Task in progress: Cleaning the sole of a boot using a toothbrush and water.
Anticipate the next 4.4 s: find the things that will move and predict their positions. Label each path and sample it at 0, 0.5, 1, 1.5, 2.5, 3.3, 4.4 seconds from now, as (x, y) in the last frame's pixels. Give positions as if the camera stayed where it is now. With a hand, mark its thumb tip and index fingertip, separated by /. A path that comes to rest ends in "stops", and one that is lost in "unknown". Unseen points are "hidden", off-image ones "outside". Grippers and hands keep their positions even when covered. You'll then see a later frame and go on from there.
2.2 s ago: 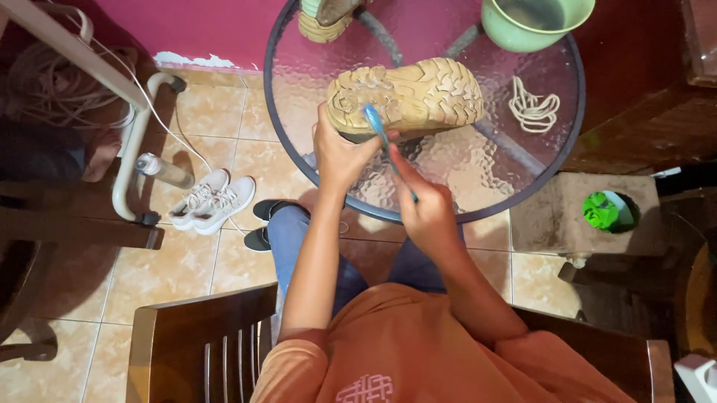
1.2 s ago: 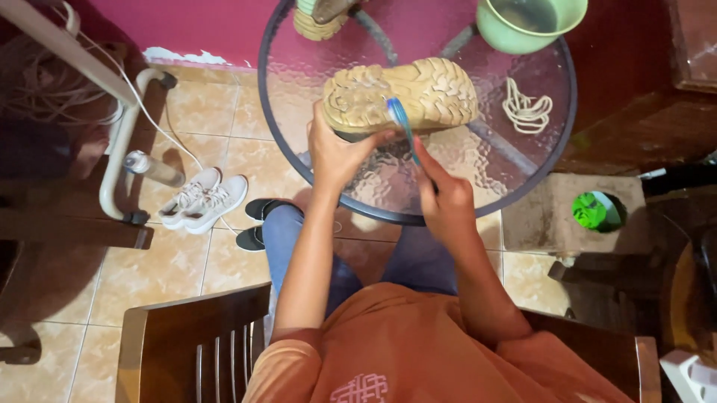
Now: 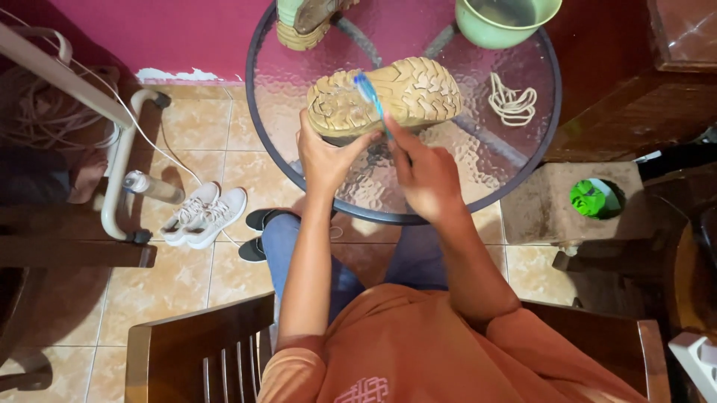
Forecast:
blue toothbrush: (379, 109) (390, 119) (383, 110) (377, 101) (357, 140) (427, 123) (388, 122)
left hand: (380, 137)/(324, 108) (376, 140)/(318, 104) (375, 140)/(312, 103) (374, 143)/(318, 104) (376, 142)/(320, 105) (375, 144)/(317, 105) (364, 127)/(316, 104)
right hand: (393, 153)/(380, 124) (413, 156)/(400, 131) (420, 144)/(406, 126) (400, 131)/(386, 111) (370, 168)/(360, 152) (441, 132)/(447, 135) (397, 148)/(383, 164)

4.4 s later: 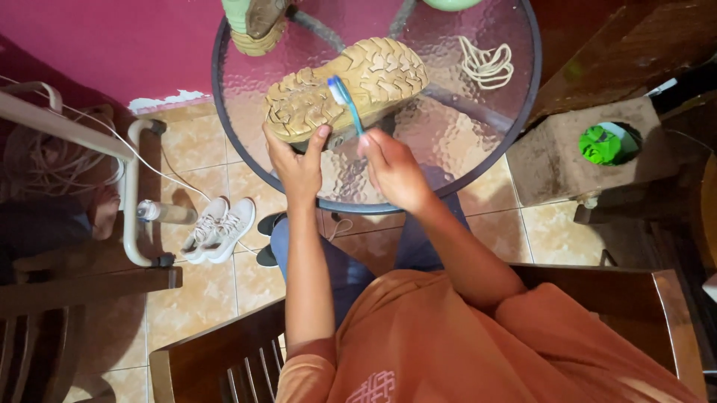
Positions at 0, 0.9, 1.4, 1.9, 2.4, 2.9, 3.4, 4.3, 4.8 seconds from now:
boot with tan treaded sole: (346, 92) (337, 90) (339, 94) (334, 92) (334, 93) (337, 91) (349, 88) (350, 98) (365, 110)
blue toothbrush: (354, 113) (349, 118) (340, 118) (349, 105) (374, 112) (347, 110) (383, 101) (401, 71) (349, 103)
left hand: (330, 123)/(279, 109) (304, 98)/(281, 93) (283, 98)/(277, 96) (275, 94)/(277, 98) (270, 94)/(274, 98) (249, 107)/(271, 96) (348, 125)/(279, 92) (346, 145)/(288, 101) (346, 161)/(299, 121)
right hand: (367, 138)/(357, 156) (356, 151)/(361, 143) (352, 124)/(361, 128) (371, 112)/(393, 128) (396, 119)/(419, 133) (365, 120)/(394, 135) (396, 120)/(411, 141) (414, 86)/(427, 102) (369, 117)/(383, 131)

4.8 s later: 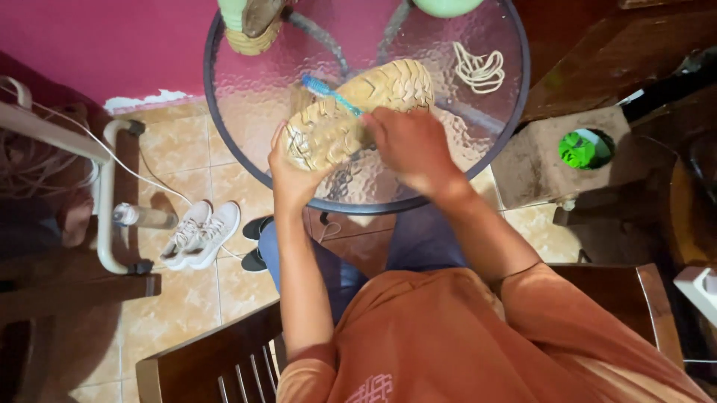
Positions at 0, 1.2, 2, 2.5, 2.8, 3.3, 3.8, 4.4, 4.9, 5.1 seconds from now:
blue toothbrush: (345, 104) (361, 144) (347, 150) (329, 157) (320, 125) (335, 123) (342, 121) (346, 111) (339, 109) (356, 137)
right hand: (365, 118)/(378, 133) (382, 163)/(390, 173) (372, 169)/(386, 180) (353, 171)/(374, 181) (338, 142)/(360, 152) (352, 147)/(367, 160) (357, 143)/(373, 156) (360, 134)/(370, 153) (357, 130)/(373, 147) (374, 152)/(384, 163)

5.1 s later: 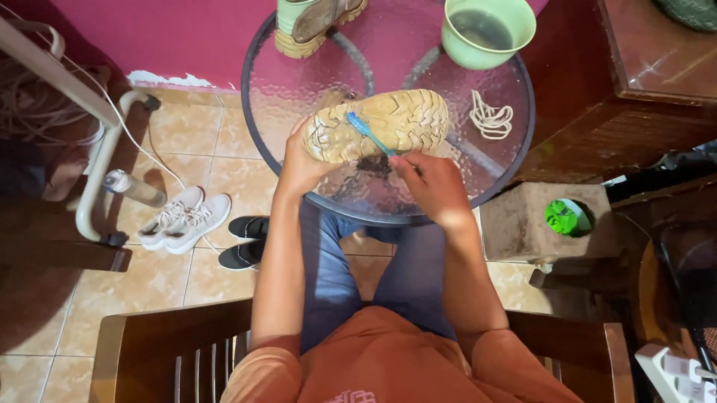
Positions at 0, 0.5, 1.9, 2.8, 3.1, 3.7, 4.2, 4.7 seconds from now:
blue toothbrush: (380, 143) (399, 137) (422, 129) (405, 146) (383, 122) (394, 143) (426, 134) (432, 122)
right hand: (393, 160)/(398, 174) (410, 156)/(411, 169) (434, 147)/(442, 160) (415, 166)/(425, 177) (392, 143)/(400, 161) (406, 167)/(408, 177) (436, 147)/(439, 160) (446, 136)/(446, 143)

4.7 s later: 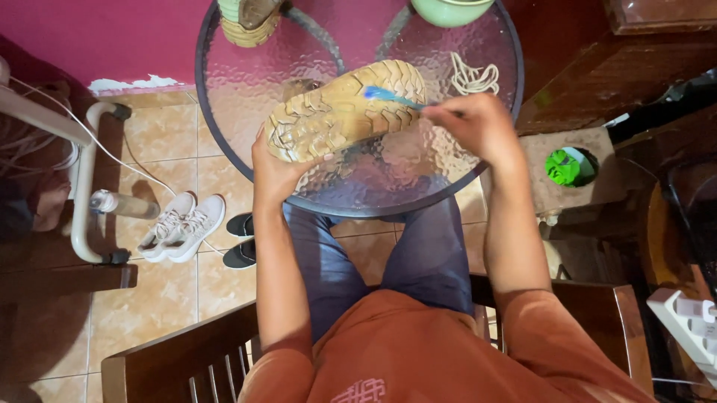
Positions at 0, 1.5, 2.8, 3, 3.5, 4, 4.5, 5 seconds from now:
boot with tan treaded sole: (346, 110) (343, 109) (345, 107) (347, 106) (345, 105) (342, 103) (338, 101) (337, 95)
blue toothbrush: (407, 102) (410, 114) (402, 95) (395, 95) (407, 95) (392, 112) (364, 141) (371, 148)
left hand: (329, 154)/(291, 120) (330, 156)/(291, 115) (331, 152)/(296, 114) (331, 151)/(296, 114) (332, 151)/(294, 110) (328, 151)/(288, 110) (325, 151)/(289, 110) (327, 137)/(291, 101)
right hand: (425, 116)/(426, 123) (431, 128)/(438, 139) (420, 94)/(432, 97) (414, 96)/(419, 93) (426, 95)/(446, 106) (405, 133)/(410, 152) (374, 176)/(385, 182) (376, 175)/(389, 185)

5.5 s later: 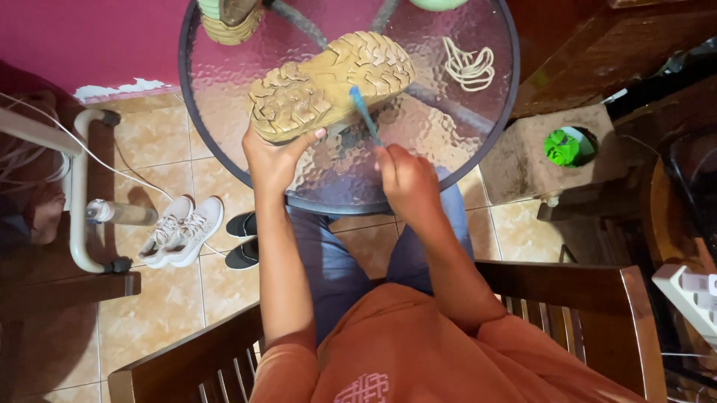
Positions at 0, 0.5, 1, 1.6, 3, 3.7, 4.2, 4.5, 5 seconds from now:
boot with tan treaded sole: (332, 87) (328, 85) (327, 84) (329, 88) (326, 87) (330, 87) (309, 85) stops
blue toothbrush: (370, 122) (350, 131) (369, 118) (380, 103) (386, 100) (388, 107) (398, 117) (380, 97) (372, 112)
left hand: (323, 134)/(282, 99) (323, 128)/(282, 97) (320, 127)/(280, 96) (320, 133)/(279, 101) (319, 128)/(282, 100) (322, 132)/(284, 100) (297, 130)/(263, 89) (293, 122)/(252, 86) (291, 126)/(251, 86)
right hand: (376, 152)/(384, 168) (356, 162)/(365, 175) (378, 147)/(385, 162) (392, 136)/(383, 107) (398, 135)/(388, 105) (407, 141)/(390, 112) (418, 148)/(400, 118) (395, 127)/(378, 98) (392, 141)/(373, 114)

